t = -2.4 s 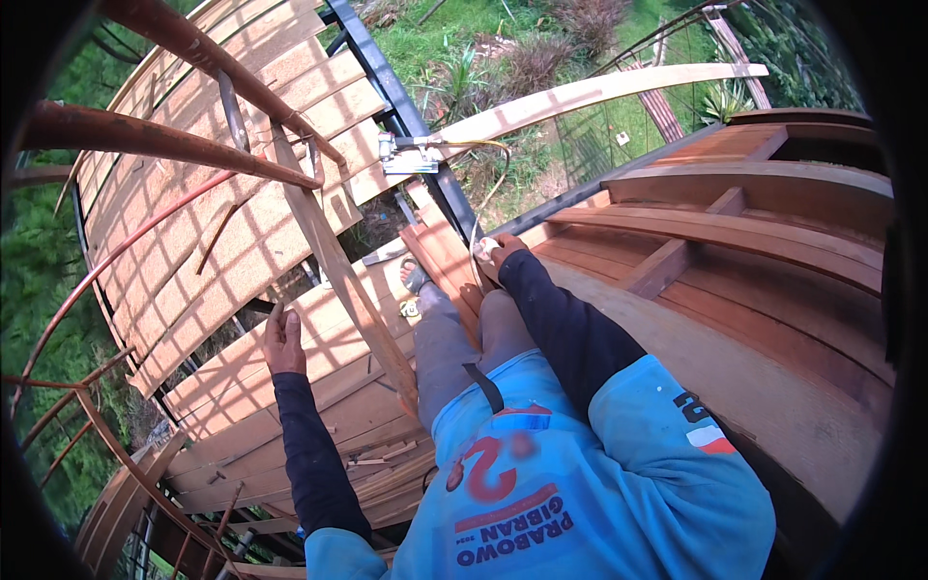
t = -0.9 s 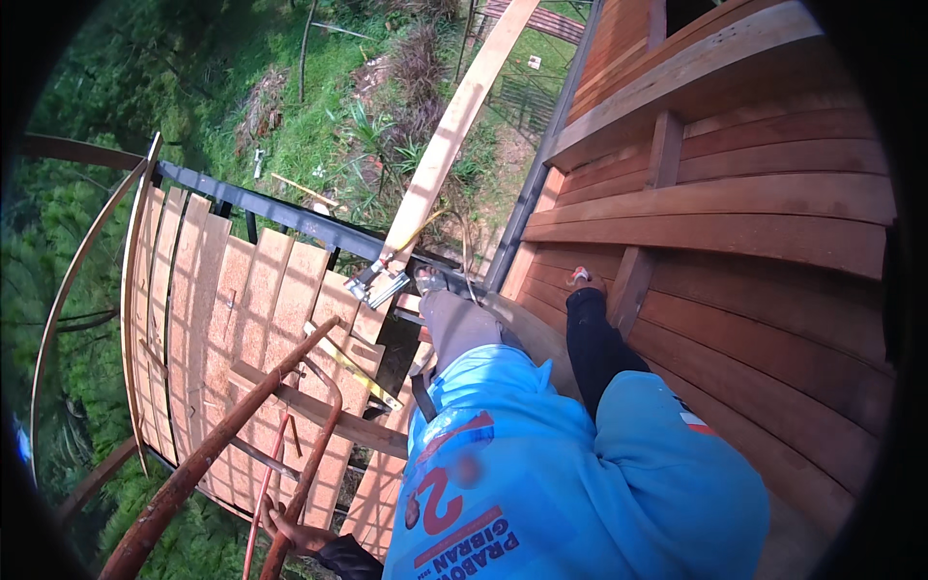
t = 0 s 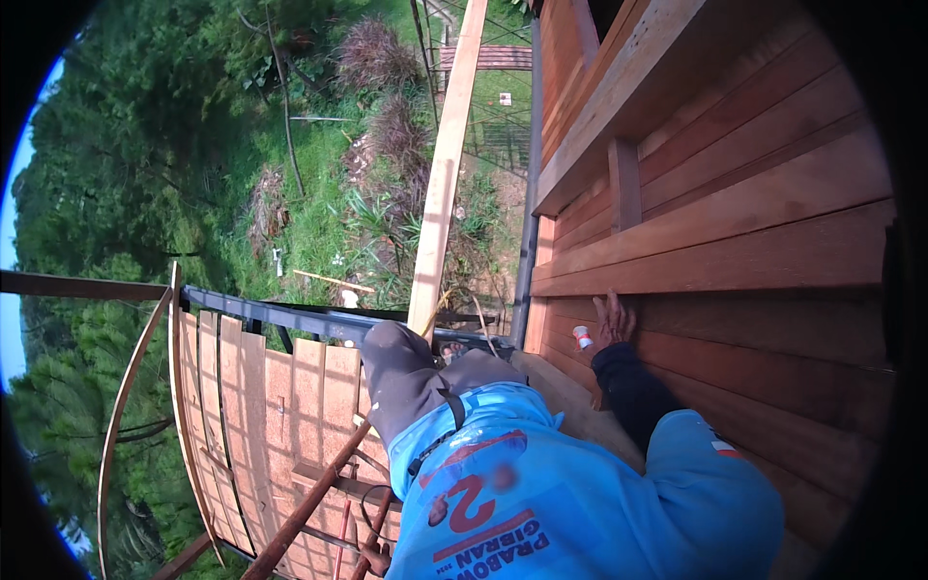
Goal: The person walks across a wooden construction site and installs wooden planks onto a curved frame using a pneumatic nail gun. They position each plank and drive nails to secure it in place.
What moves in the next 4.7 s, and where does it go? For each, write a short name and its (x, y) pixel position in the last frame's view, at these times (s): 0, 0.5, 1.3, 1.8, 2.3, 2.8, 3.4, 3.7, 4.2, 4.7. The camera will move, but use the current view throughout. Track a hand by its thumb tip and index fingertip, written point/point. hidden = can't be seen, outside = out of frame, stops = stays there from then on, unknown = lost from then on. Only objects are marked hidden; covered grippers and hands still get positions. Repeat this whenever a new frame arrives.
reddish wooden plank: (511, 414) (511, 414) (511, 414) (511, 414) (511, 414) (511, 414) (511, 414) (511, 414) (511, 414) (533, 404)
left hand: (359, 513)/(359, 511) (303, 385)/(301, 378) (757, 241)/(766, 231) (752, 242)/(754, 214) (750, 215)/(757, 172) (769, 208)/(773, 192) (617, 225)/(637, 221) (621, 209)/(639, 203) (642, 234)/(671, 215) (672, 149)/(692, 136)
right hand: (586, 333)/(600, 300) (572, 343)/(587, 325) (577, 329)/(587, 319) (566, 329)/(578, 321) (566, 321)/(578, 314) (566, 311)/(580, 304) (609, 341)/(622, 357) (619, 341)/(630, 355) (496, 397)/(501, 400) (499, 393)/(499, 405)

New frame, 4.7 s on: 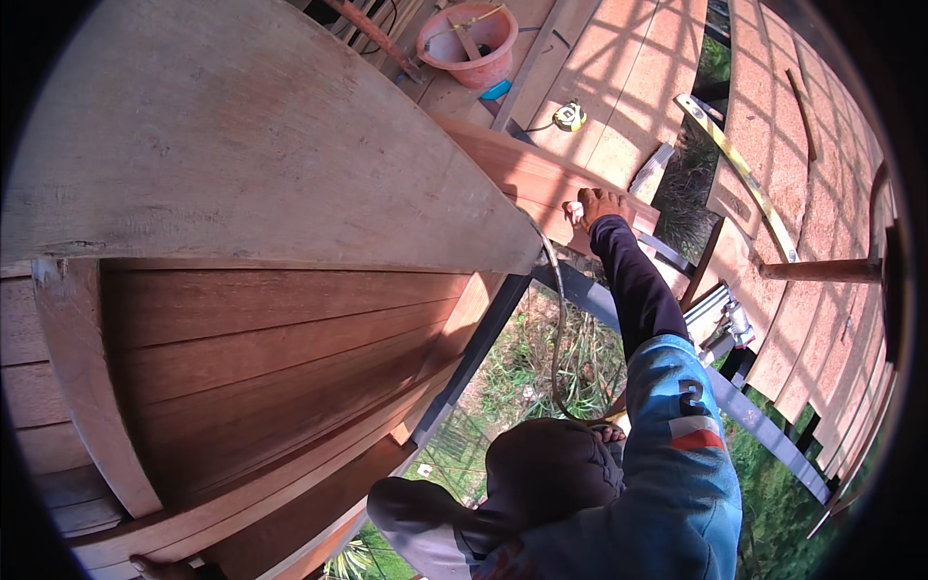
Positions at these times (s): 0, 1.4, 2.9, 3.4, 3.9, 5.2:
reddish wooden plank: (525, 174) (661, 118) hidden hidden (92, 285) hidden
left hand: (135, 546)/(118, 538) (150, 516)/(134, 492) unknown
right hand: (581, 217)/(588, 194) (790, 114)/(794, 103) unknown

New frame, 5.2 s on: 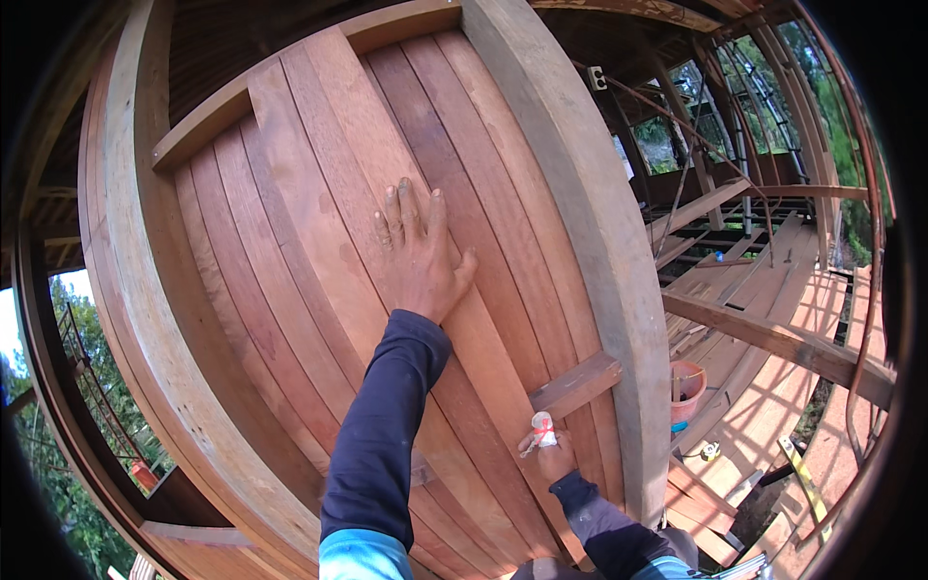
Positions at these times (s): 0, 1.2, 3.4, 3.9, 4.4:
silver and red pneumatic nail gun: (743, 577) (743, 577) outside outside (780, 515)
left hand: (464, 250)/(437, 191) (465, 233)/(452, 221) unknown
right hand: (539, 433)/(525, 446) (542, 441)/(535, 434) outside outside (783, 531)/(786, 529)

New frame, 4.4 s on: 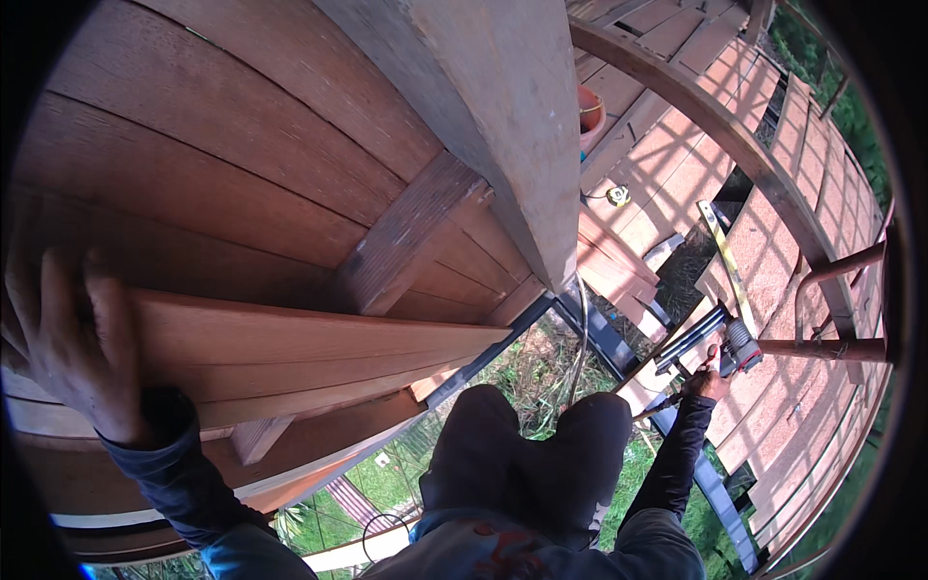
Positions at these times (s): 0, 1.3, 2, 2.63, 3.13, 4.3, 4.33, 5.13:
reddish wooden plank: hidden (104, 165) (126, 145) (25, 189) hidden hidden hidden hidden

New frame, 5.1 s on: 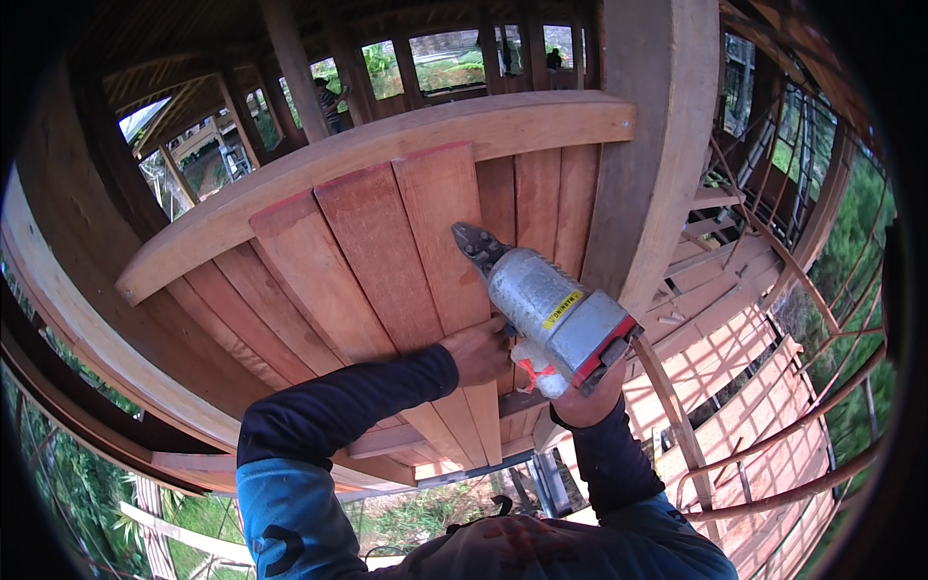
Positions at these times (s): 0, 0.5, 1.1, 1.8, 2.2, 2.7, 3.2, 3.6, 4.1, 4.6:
silver and red pneumatic nail gun: (548, 306) (550, 304) (567, 295) (542, 293) (528, 296) (489, 297) (507, 291) (511, 264) (513, 261) (555, 254)
left hand: (498, 362)/(499, 357) (498, 362)/(497, 356) (499, 360)/(500, 354) (504, 353)/(504, 349) (511, 356)/(528, 348) (505, 346)/(520, 337) (512, 336)/(531, 328) (513, 359)/(527, 351) (510, 349)/(524, 337) (500, 352)/(498, 348)
right hand: (528, 365)/(542, 330) (527, 365)/(543, 330) (537, 362)/(555, 325) (522, 360)/(532, 330) (517, 368)/(525, 335) (505, 360)/(518, 291) (507, 359)/(523, 297) (498, 339)/(519, 272) (495, 333)/(519, 270) (531, 335)/(550, 290)

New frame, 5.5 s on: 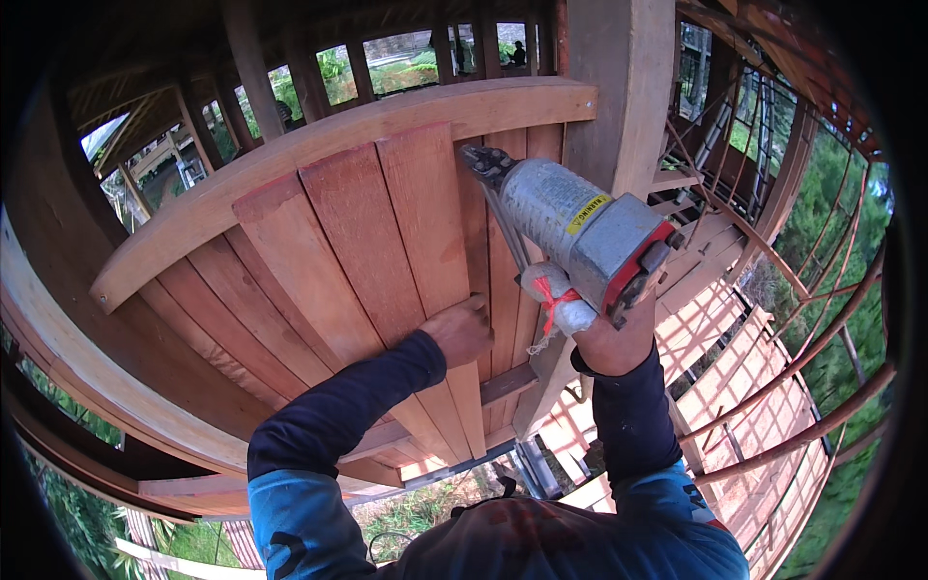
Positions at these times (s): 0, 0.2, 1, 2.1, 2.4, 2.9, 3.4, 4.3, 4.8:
reddish wooden plank: (439, 261) (437, 264) (422, 279) (417, 316) (433, 333) (475, 405) (476, 397) (467, 382) (475, 398)
silver and red pneumatic nail gun: (570, 225) (604, 287) (565, 454) (543, 449) (524, 444) (496, 447) stops
left hand: (474, 339)/(471, 332) (479, 335)/(474, 330) (456, 349)/(473, 332) (460, 371)/(476, 354) (461, 382)/(481, 362) (462, 393)/(489, 378) (463, 403)/(490, 376) stops
right hand: (551, 301)/(564, 252) (585, 349)/(604, 299) (545, 473)/(565, 453) (532, 465)/(536, 456) (516, 461)/(521, 451) (491, 465)/(493, 455) (484, 458)/(490, 451) stops

